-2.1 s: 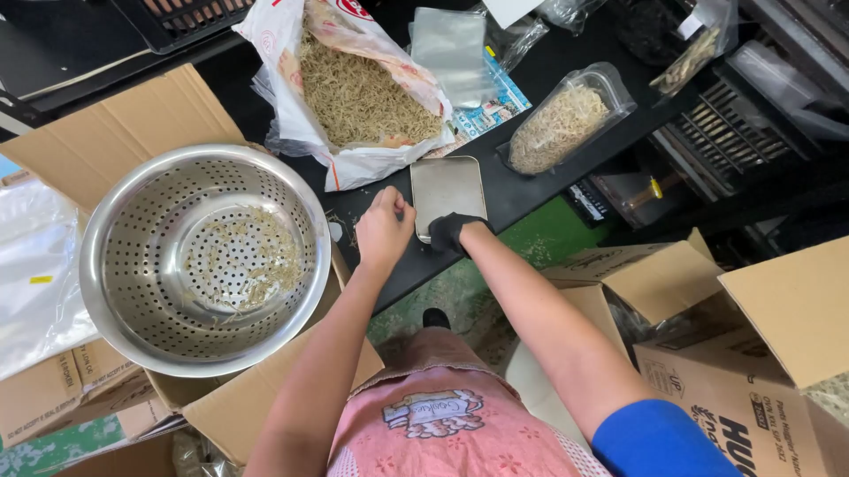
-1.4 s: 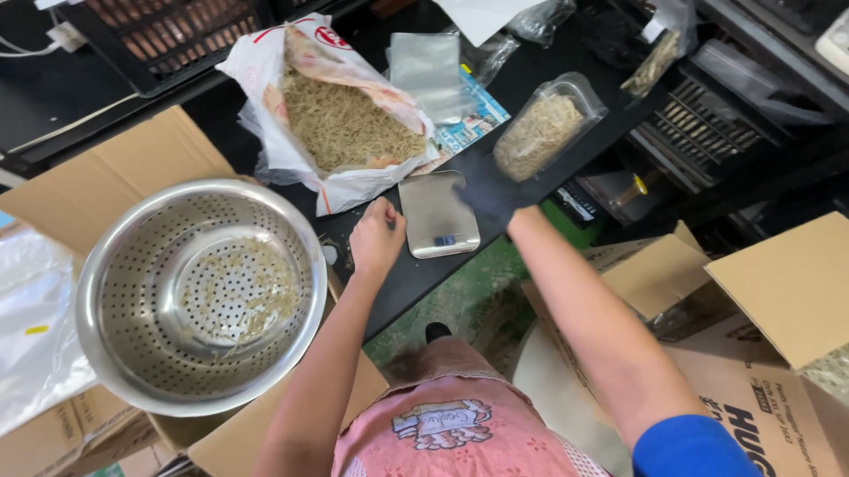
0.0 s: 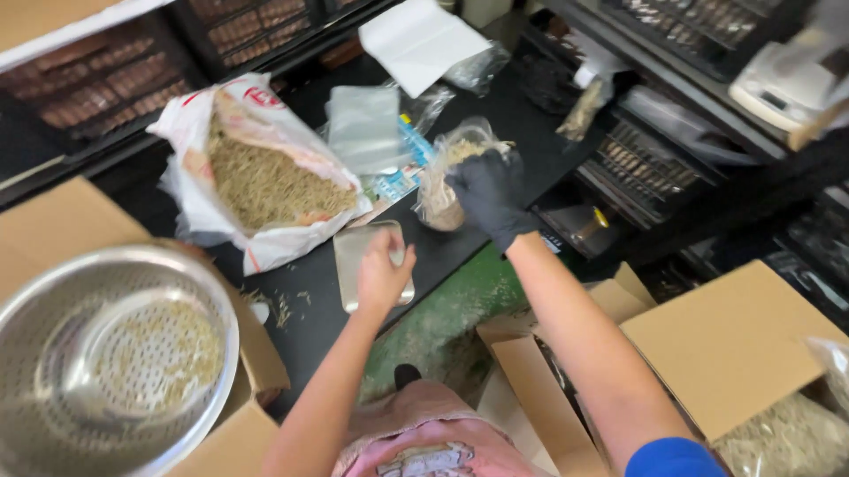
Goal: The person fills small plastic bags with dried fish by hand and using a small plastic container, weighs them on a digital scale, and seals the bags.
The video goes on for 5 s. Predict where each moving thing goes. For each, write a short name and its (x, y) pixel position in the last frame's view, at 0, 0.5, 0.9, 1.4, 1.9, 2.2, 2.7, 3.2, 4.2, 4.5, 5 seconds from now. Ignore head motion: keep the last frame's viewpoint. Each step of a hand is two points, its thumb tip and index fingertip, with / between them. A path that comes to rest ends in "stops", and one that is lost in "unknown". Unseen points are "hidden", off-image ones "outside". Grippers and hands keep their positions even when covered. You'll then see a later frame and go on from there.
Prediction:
clear zip bag filled with dried fish: (454, 179) (287, 251) (271, 265) (274, 269) (262, 278) (254, 276) (249, 272) (260, 276) (292, 258) (291, 256) (292, 263)
large white plastic bag of dried fish: (265, 175) (265, 175) (265, 175) (265, 175) (265, 175) (256, 161) (249, 152) (254, 161) (255, 170) stops
left hand: (411, 250)/(399, 249) (324, 271)/(256, 228) (295, 281)/(241, 254) (301, 293)/(246, 263) (285, 297)/(237, 274) (280, 295)/(234, 276) (271, 288)/(231, 280) (289, 298)/(240, 277) (314, 292)/(273, 270) (314, 288)/(274, 267) (316, 294)/(276, 268)
right hand: (449, 180)/(453, 181) (279, 256)/(265, 229) (358, 222)/(357, 203) (353, 290)/(377, 241) (338, 243)/(378, 194) (329, 215)/(354, 175) (313, 200)/(335, 177) (343, 219)/(371, 166) (363, 293)/(377, 237) (363, 291)/(362, 239) (374, 252)/(395, 212)

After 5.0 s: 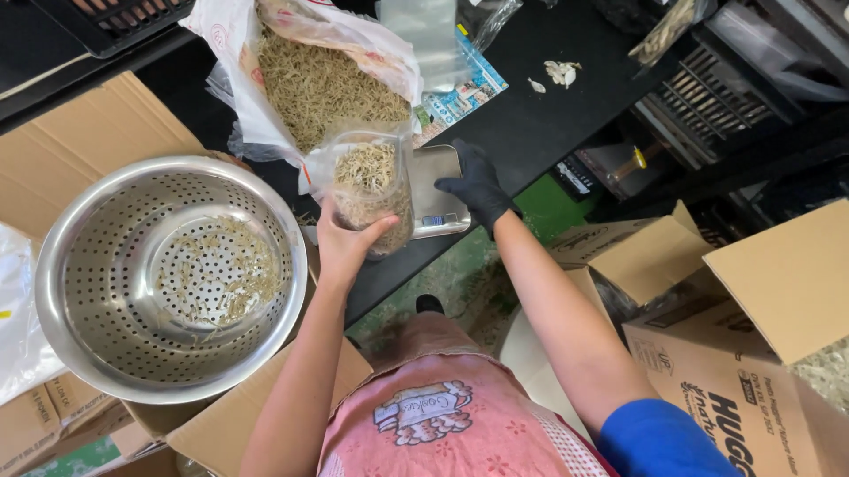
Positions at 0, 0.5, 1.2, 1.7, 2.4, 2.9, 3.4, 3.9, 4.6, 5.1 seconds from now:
clear zip bag filled with dried fish: (370, 188) (372, 189) (366, 187) (366, 185) (360, 187) (360, 190) (362, 193) (365, 190) (362, 189) (354, 196)
right hand: (433, 184)/(455, 141) (460, 201)/(464, 162) (430, 252)/(416, 218) (434, 256)/(422, 220) (400, 278)/(403, 267) (394, 274)/(401, 273) (395, 265)/(406, 273) (411, 264)/(419, 270) (402, 264)/(415, 264) (397, 282)/(405, 265)

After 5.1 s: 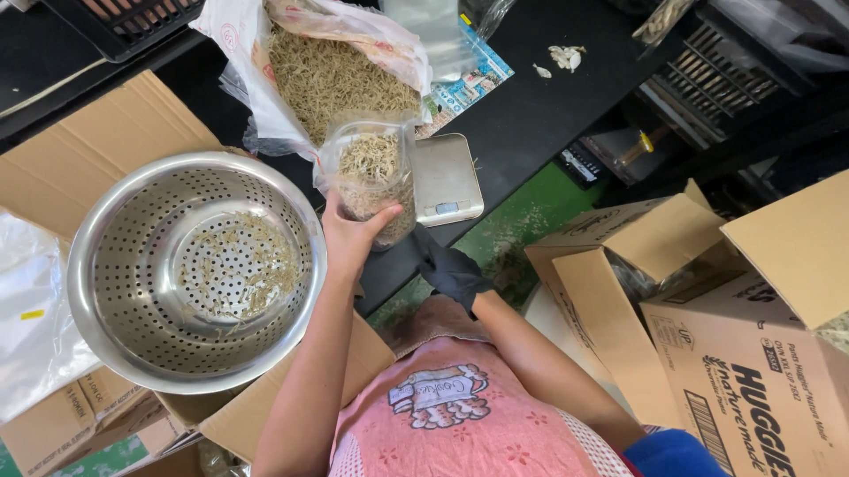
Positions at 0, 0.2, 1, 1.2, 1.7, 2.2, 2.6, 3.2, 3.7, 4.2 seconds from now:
clear zip bag filled with dried fish: (371, 179) (375, 177) (382, 180) (381, 179) (441, 135) (464, 145) (461, 141) (433, 170) (427, 215) (375, 198)
left hand: (408, 210)/(361, 186) (411, 211)/(363, 187) (418, 213)/(371, 194) (416, 212)/(369, 196) (456, 170)/(426, 127) (452, 184)/(415, 125) (456, 182)/(410, 114) (446, 193)/(412, 130) (437, 208)/(403, 177) (381, 186)/(357, 159)
right hand: (415, 266)/(421, 250) (413, 262)/(425, 259) (414, 261)/(430, 253) (428, 239)/(435, 202) (466, 125)/(467, 81) (519, 148)/(526, 91) (531, 134)/(546, 79) (456, 132)/(440, 123) (373, 174)/(354, 167) (388, 128)/(363, 115)

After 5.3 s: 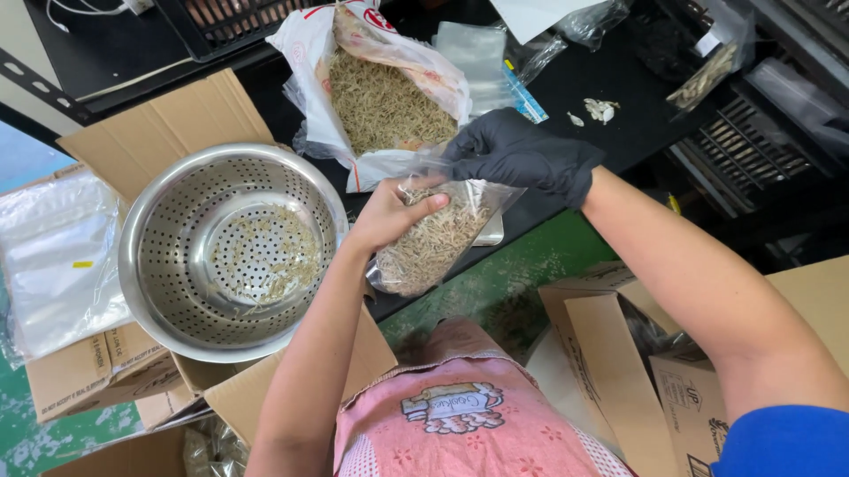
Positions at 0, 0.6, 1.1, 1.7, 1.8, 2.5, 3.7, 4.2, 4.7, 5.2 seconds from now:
clear zip bag filled with dried fish: (432, 232) (441, 212) (440, 207) (440, 195) (446, 193) (475, 173) (508, 170) (585, 116) (331, 158) outside
left hand: (448, 198)/(445, 177) (453, 160)/(446, 153) (433, 149)/(432, 149) (423, 144)/(421, 143) (427, 141)/(426, 139) (462, 147)/(460, 141) (487, 130)/(488, 132) (542, 135)/(518, 108) (345, 184)/(306, 147) outside
right hand: (444, 174)/(445, 163) (462, 164)/(461, 155) (472, 160)/(471, 157) (510, 157)/(506, 154) (515, 152)/(512, 153) (511, 130)/(512, 142) (559, 150)/(557, 153) (615, 111)/(610, 113) (334, 36)/(328, 29) outside

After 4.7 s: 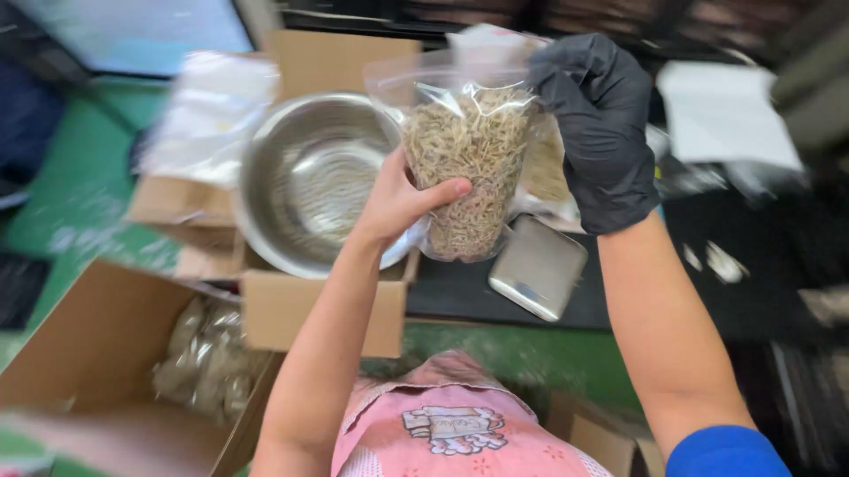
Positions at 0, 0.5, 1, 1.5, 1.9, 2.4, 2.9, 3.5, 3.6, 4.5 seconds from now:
clear zip bag filled with dried fish: (464, 159) (123, 290) (137, 339) (137, 339) (137, 339) hidden hidden hidden hidden hidden
stack of small clear zip bags: (627, 155) (627, 155) (627, 155) (627, 155) (627, 155) (627, 155) (623, 151) (622, 165) (631, 165) (522, 84)
left hand: (467, 186)/(450, 139) (118, 297)/(102, 276) (93, 313)/(74, 294) (163, 252)/(162, 237) (258, 200)/(265, 188) (481, 227)/(491, 213) (614, 209)/(604, 184) (584, 186)/(551, 176) (602, 180)/(570, 169) (503, 76)/(463, 24)
right hand: (540, 66)/(538, 59) (39, 292)/(55, 264) (96, 326)/(120, 286) (143, 250)/(144, 233) (238, 200)/(239, 177) (488, 208)/(483, 196) (630, 205)/(635, 207) (639, 191)/(637, 199) (650, 186)/(645, 197) (563, 114)/(583, 72)

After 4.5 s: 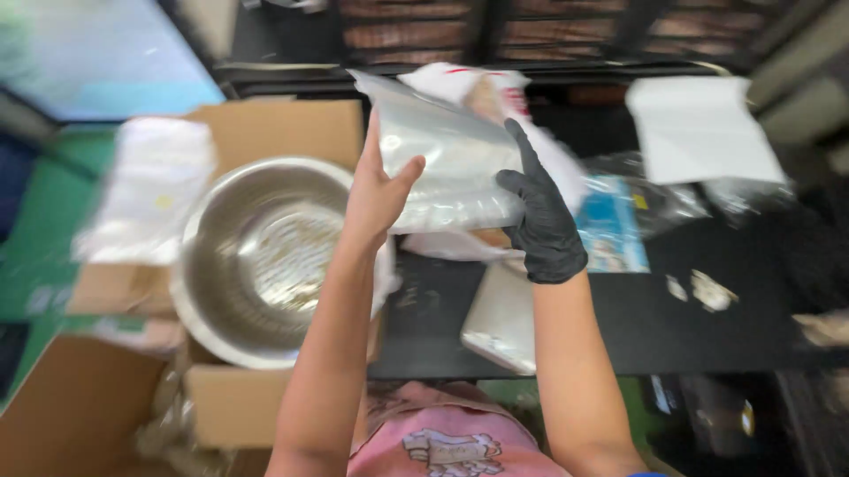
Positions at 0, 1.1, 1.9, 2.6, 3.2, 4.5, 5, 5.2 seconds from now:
stack of small clear zip bags: (444, 159) (138, 207) (161, 225) (165, 217) stops
single empty clear zip bag: hidden hidden hidden (183, 220) (191, 201) (312, 235) (312, 238) (320, 239)
left hand: (422, 154)/(375, 102) (157, 229)/(116, 200) (213, 267)/(205, 244) (186, 264)/(195, 262) (238, 257)/(242, 253) (264, 242)/(256, 228) (257, 230)/(248, 237) (263, 229)/(271, 233)
right hand: (500, 176)/(518, 126) (188, 312)/(176, 302) (206, 329)/(208, 325) (164, 284)/(164, 284) (231, 245)/(235, 249) (323, 282)/(321, 222) (334, 283)/(343, 215) (338, 289)/(344, 216)

